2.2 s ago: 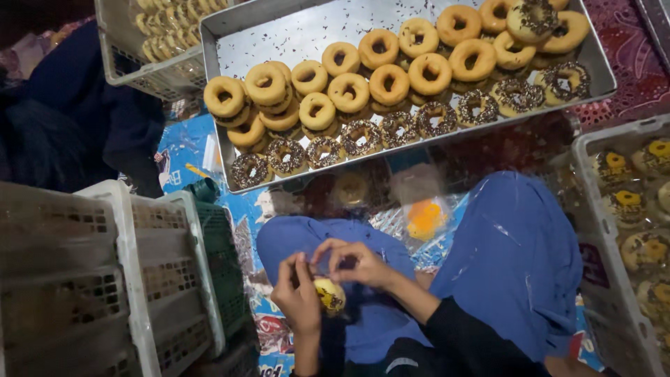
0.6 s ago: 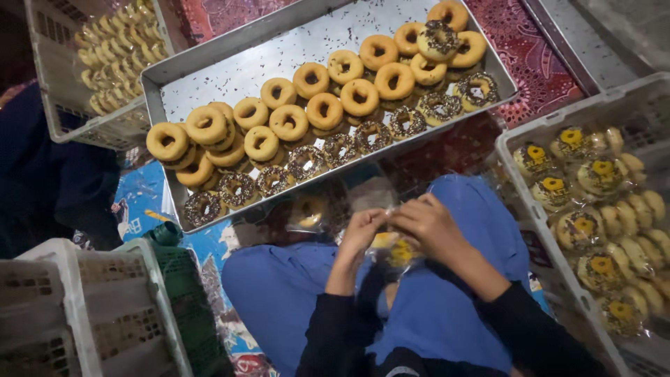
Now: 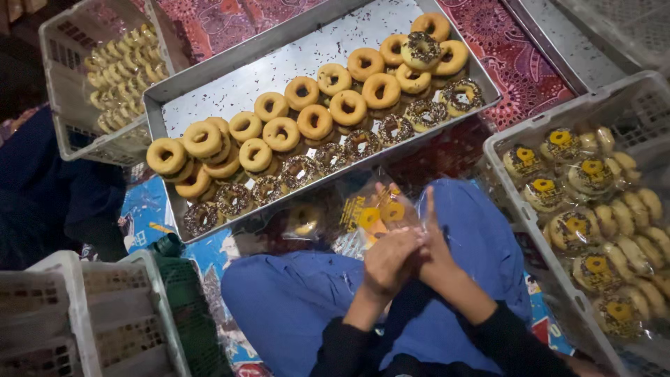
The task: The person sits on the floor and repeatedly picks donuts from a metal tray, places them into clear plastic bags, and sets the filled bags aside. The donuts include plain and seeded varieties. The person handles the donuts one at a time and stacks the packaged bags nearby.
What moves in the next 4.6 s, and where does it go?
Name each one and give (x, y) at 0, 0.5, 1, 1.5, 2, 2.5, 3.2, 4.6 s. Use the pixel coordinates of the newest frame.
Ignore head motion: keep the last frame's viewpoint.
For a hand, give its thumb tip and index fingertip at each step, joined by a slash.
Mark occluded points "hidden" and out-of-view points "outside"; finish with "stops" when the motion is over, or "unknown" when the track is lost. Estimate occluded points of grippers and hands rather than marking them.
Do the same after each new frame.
chocolate sprinkle donut: (421, 50) (421, 50) (421, 50) (413, 55) (335, 231) (320, 258) (325, 303) (282, 317)
clear plastic bag with yellow logo: (375, 215) (396, 218) (385, 211) (265, 197) (279, 213) (310, 256) (322, 301) (277, 312)
left hand: (430, 248)/(423, 238) (384, 231)/(393, 222) (353, 208)/(351, 187) (239, 198)/(254, 187) (262, 212)/(262, 191) (275, 223)/(275, 206) (324, 276)/(323, 271) (255, 302)/(256, 304)
right hand: (383, 234)/(373, 205) (414, 245)/(404, 226) (381, 250)/(372, 212) (408, 73)/(448, 27) (341, 249)/(382, 181) (315, 267)/(310, 253) (327, 282)/(315, 266) (287, 281)/(289, 281)

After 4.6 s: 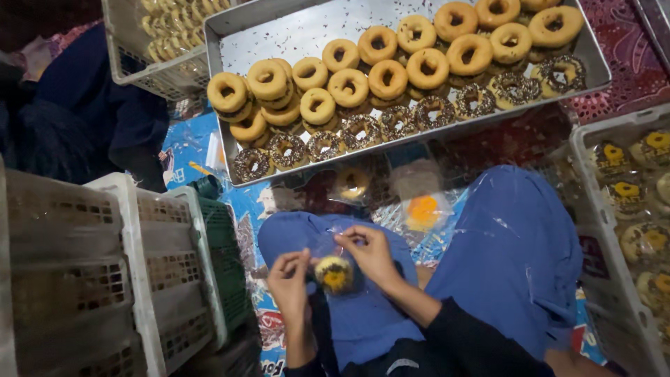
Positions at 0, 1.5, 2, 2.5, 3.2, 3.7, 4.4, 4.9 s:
chocolate sprinkle donut: (333, 274) (447, 260) hidden hidden outside stops
clear plastic bag with yellow logo: (333, 268) (443, 259) hidden hidden outside stops
pair of bagged donuts: hidden (400, 180) (365, 181) (394, 193) outside hidden hidden outside
clear plastic bag with yellow logo: hidden hidden hidden hidden hidden (439, 208) (423, 210) (519, 165)
left hand: (304, 256)/(305, 258) (413, 238)/(436, 242) (366, 211)/(361, 192) (396, 214)/(378, 176) (433, 222)/(438, 203) (340, 242)/(356, 234) (360, 245)/(370, 241) (483, 211)/(479, 186)
right hand: (339, 241)/(339, 241) (463, 282)/(484, 209) unknown

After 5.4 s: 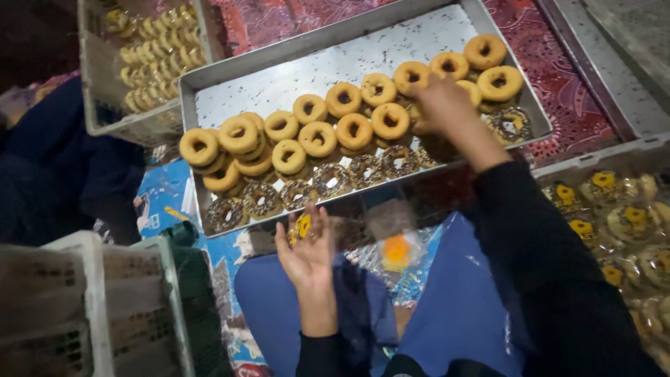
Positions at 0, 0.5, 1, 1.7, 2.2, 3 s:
golden donut with sprinkled side: (423, 111) (349, 262) (378, 328) (296, 304) (311, 311) (352, 282)
clear plastic bag with yellow logo: (304, 227) (341, 250) (374, 316) (300, 297) (319, 314) (350, 281)
left hand: (279, 228)/(293, 220) (314, 246)/(323, 228) (356, 282)/(367, 266) (280, 288)/(279, 259) (290, 285)/(296, 283) (324, 270)/(318, 267)
right hand: (420, 126)/(417, 94) (358, 279)/(379, 231) (352, 285)/(343, 267) (417, 233)/(409, 193) (317, 288)/(306, 277) (349, 296)/(349, 269)

